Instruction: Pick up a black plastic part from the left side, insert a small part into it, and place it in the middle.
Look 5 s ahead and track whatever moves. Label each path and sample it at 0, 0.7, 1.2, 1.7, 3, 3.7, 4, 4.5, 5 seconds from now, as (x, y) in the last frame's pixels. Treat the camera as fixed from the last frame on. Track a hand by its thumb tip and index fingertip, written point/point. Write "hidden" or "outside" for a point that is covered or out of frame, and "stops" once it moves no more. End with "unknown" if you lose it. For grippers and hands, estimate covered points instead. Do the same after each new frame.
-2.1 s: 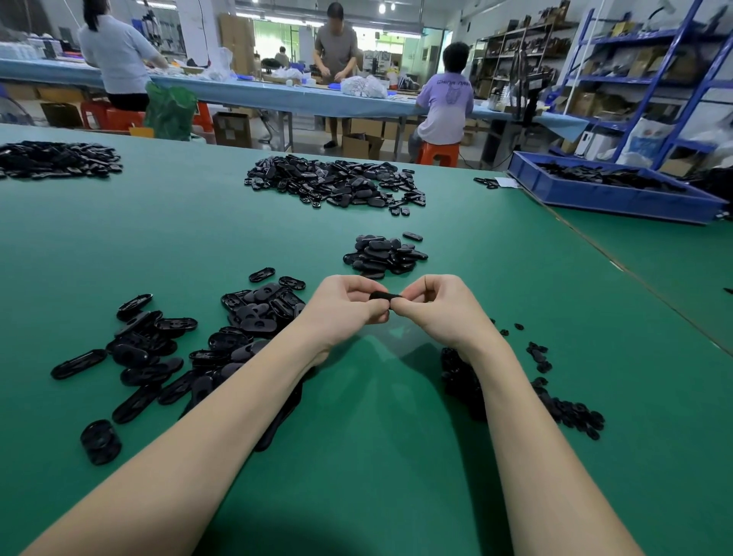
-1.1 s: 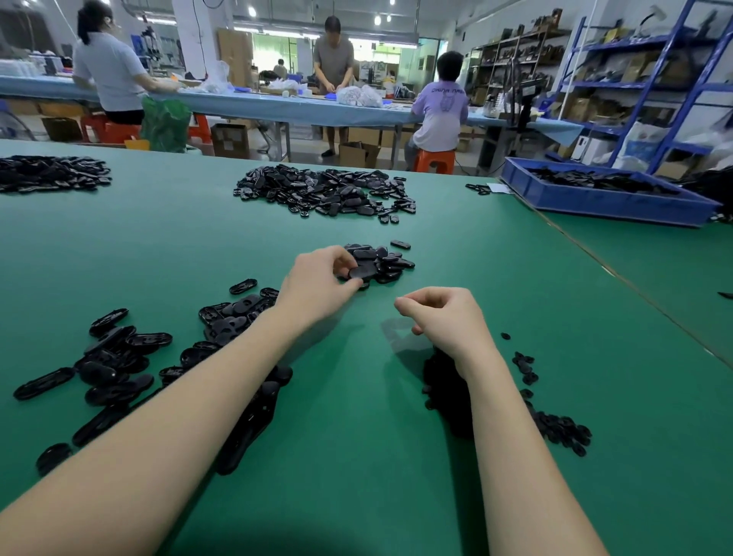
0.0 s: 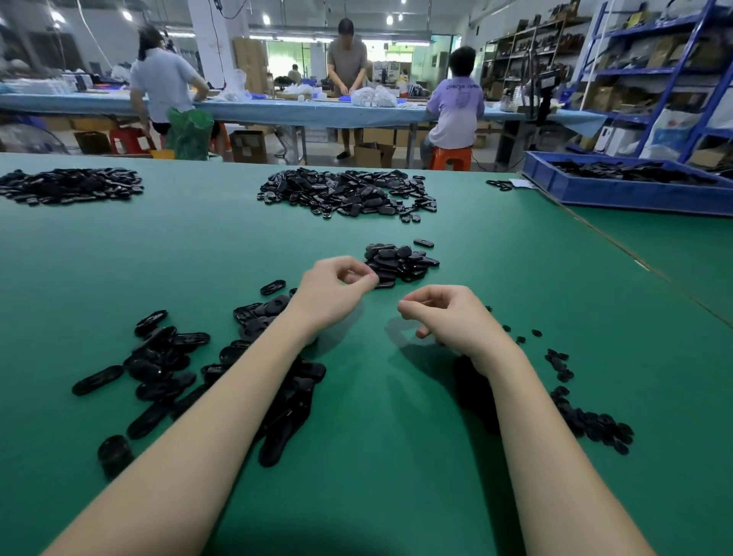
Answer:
black oval plastic part: hidden (309, 329) (309, 329) (326, 332) (405, 324) (391, 311) (396, 299) (396, 300) (397, 306)
small black round insert: hidden hidden hidden hidden (459, 322) (406, 307) (407, 296) hidden hidden
left hand: (376, 275)/(376, 281) (285, 283)/(297, 287) (294, 305)/(303, 303) (308, 304)/(310, 305) (398, 315)/(400, 311) (392, 299)/(389, 297) (390, 304)/(391, 294) (393, 307)/(396, 295) (391, 311)/(395, 303)
right hand: (400, 303)/(401, 307) (353, 323)/(354, 327) (346, 328)/(347, 331) (322, 337)/(324, 314) (469, 323)/(461, 321) (408, 307)/(409, 307) (411, 300)/(409, 299) (406, 296)/(410, 297) (402, 303)/(413, 305)

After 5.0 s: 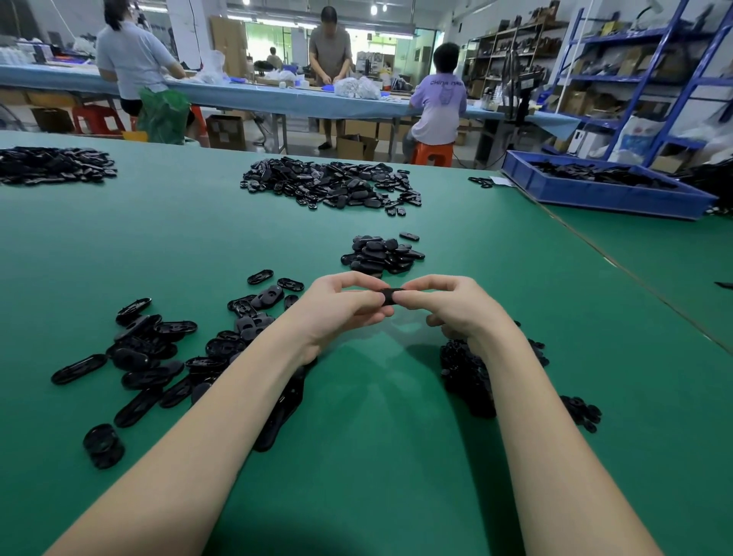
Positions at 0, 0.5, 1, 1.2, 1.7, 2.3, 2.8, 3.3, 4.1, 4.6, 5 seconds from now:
black oval plastic part: (388, 296) (388, 300) (384, 295) (384, 295) (384, 297) (381, 300) (379, 297) (385, 285) (384, 241) hidden hidden
left hand: (381, 301)/(386, 293) (381, 301)/(382, 296) (376, 288)/(386, 291) (379, 287)/(389, 291) (385, 306)/(380, 299) (381, 310)/(378, 302) (377, 305)/(376, 295) (380, 294)/(378, 284) (381, 229)/(373, 232) (332, 288)/(341, 291) (337, 310)/(349, 303)
right hand: (391, 294)/(402, 295) (393, 299)/(395, 301) (395, 293)/(392, 291) (394, 293)/(392, 293) (389, 303)/(394, 309) (388, 304)/(393, 307) (385, 299)/(391, 299) (400, 292)/(401, 280) (414, 282)/(412, 281) (397, 289)/(393, 291) (401, 290)/(398, 292)

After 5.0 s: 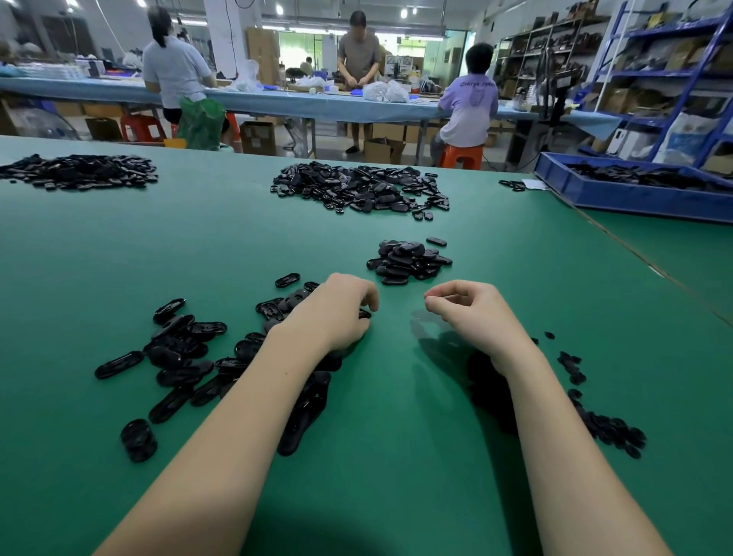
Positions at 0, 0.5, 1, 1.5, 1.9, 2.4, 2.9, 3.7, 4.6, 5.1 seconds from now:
black oval plastic part: (363, 314) (420, 311) (429, 308) (429, 308) (425, 303) (428, 300) (434, 301) (434, 298) (421, 300) (417, 297)
small black round insert: hidden hidden hidden (486, 338) (479, 318) (441, 301) (443, 302) hidden hidden hidden
left hand: (362, 316)/(374, 309) (413, 300)/(420, 295) (413, 312)/(424, 298) (413, 316)/(425, 301) (418, 316)/(413, 306) (427, 307)/(431, 284) (436, 310)/(436, 290) (437, 311)/(438, 290) (421, 312)/(419, 297) (420, 307)/(415, 294)
right hand: (427, 297)/(424, 299) (497, 311)/(490, 312) (488, 334)/(494, 334) (484, 340)/(490, 339) (479, 319)/(482, 322) (443, 303)/(443, 302) (443, 300)/(445, 299) (439, 301)/(447, 301) (428, 306)/(437, 309) (424, 301)/(434, 304)

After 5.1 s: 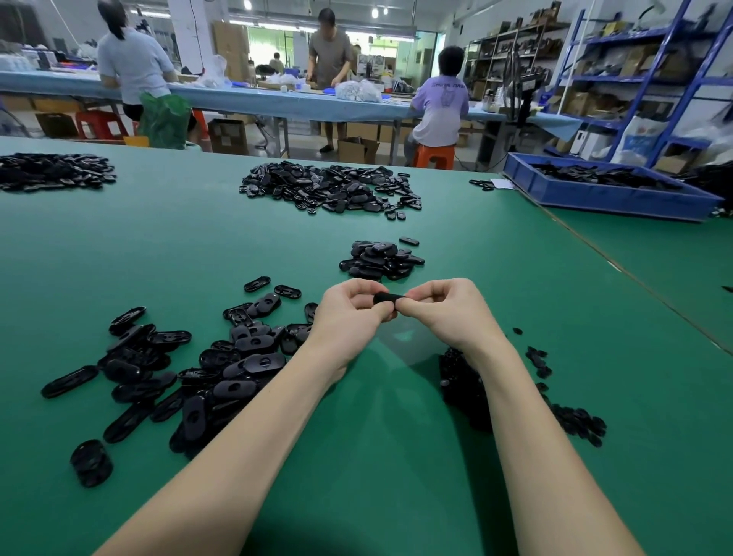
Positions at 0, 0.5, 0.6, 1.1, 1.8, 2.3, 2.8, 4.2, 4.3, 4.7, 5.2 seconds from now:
black oval plastic part: (388, 298) (391, 305) (386, 310) (379, 273) (387, 274) stops
black oval plastic part: hidden hidden hidden hidden hidden hidden (326, 318) (386, 314) stops
left hand: (392, 308)/(387, 295) (385, 311)/(388, 301) (381, 316)/(382, 308) (378, 276)/(380, 271) (367, 284)/(363, 283) (318, 301)/(320, 294) (324, 323)/(332, 311) (365, 323)/(378, 308) (366, 326)/(372, 310) (375, 324)/(369, 314) (371, 322)/(382, 306)
right hand: (395, 302)/(406, 304) (400, 297)/(409, 292) (404, 296)/(411, 291) (414, 291)/(416, 293) (409, 297)/(408, 297) (368, 325)/(368, 327) (367, 326)/(367, 329) (458, 325)/(449, 323) (457, 319)/(451, 317) (458, 325)/(452, 324) (460, 326)/(446, 323)

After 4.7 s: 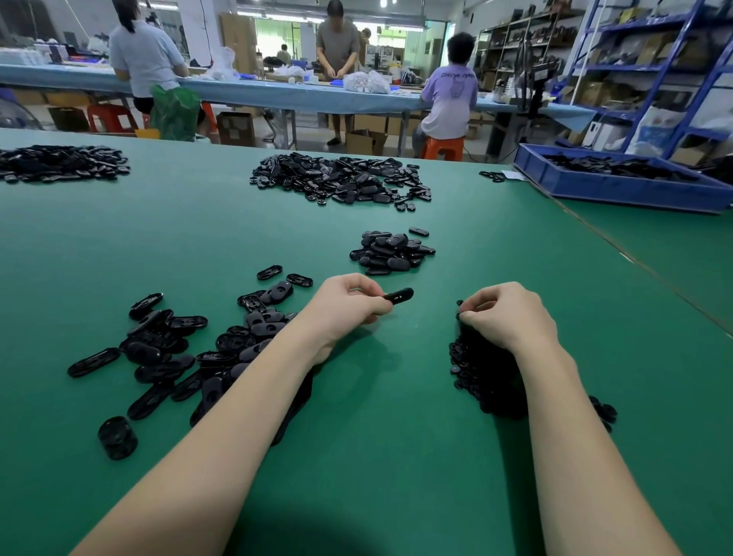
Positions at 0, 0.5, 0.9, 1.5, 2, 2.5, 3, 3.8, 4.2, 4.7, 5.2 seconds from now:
black oval plastic part: (397, 297) (394, 296) (387, 291) (394, 290) (390, 285) (395, 289) (396, 294) (389, 293) (387, 285) (386, 271) hidden
small black round insert: hidden (458, 313) (444, 298) (406, 284) (402, 289) hidden hidden hidden hidden hidden hidden
left hand: (386, 311)/(381, 301) (382, 309)/(393, 293) (385, 308)/(381, 291) (391, 300)/(386, 279) (389, 298)/(380, 278) (398, 306)/(404, 281) (397, 310)/(403, 289) (393, 306)/(391, 293) (386, 297)/(388, 278) (387, 278)/(380, 270) (410, 236)/(403, 226)
right hand: (468, 314)/(462, 312) (471, 314)/(457, 312) (449, 299)/(449, 299) (410, 283)/(409, 277) (405, 286)/(407, 284) (403, 293)/(406, 289) (399, 294)/(412, 294) (398, 298)/(406, 301) (394, 288)/(403, 291) (430, 275)/(428, 280) (431, 269)/(428, 276)

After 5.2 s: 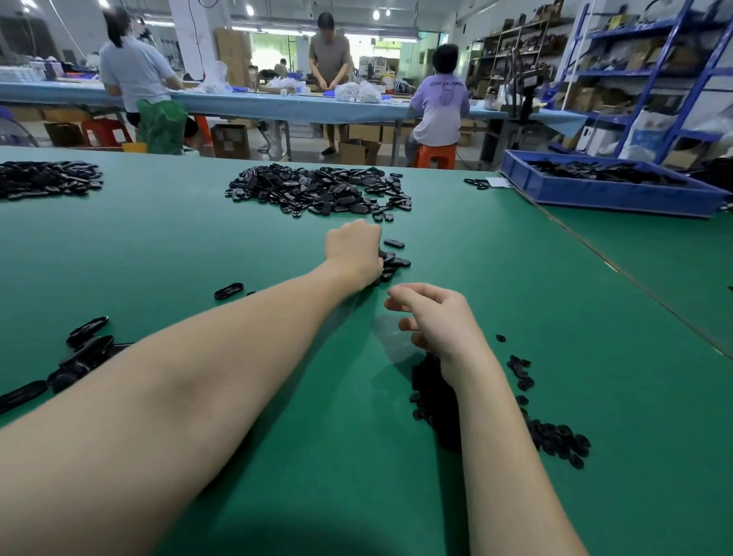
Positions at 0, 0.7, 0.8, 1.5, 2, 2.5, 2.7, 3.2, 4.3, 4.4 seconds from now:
black oval plastic part: hidden hidden hidden (286, 339) (312, 320) (352, 316) (354, 314) (362, 314) stops
small black round insert: hidden hidden hidden hidden hidden hidden (431, 321) (423, 323) (375, 305) (376, 306)
left hand: (379, 250)/(372, 239) (362, 299)/(360, 299) (345, 293)/(349, 301) (288, 346)/(284, 328) (310, 330)/(316, 319) (351, 309)/(359, 306) (339, 319)/(359, 307) (347, 324)/(363, 309) (363, 318)/(357, 295) (364, 319)/(364, 293)
right hand: (392, 287)/(389, 294) (369, 296)/(369, 300) (362, 298)/(362, 304) (340, 319)/(340, 326) (363, 309)/(362, 317) (441, 319)/(427, 313) (435, 327)/(427, 312) (432, 318)/(421, 319) (378, 311)/(377, 308) (379, 312)/(376, 311)

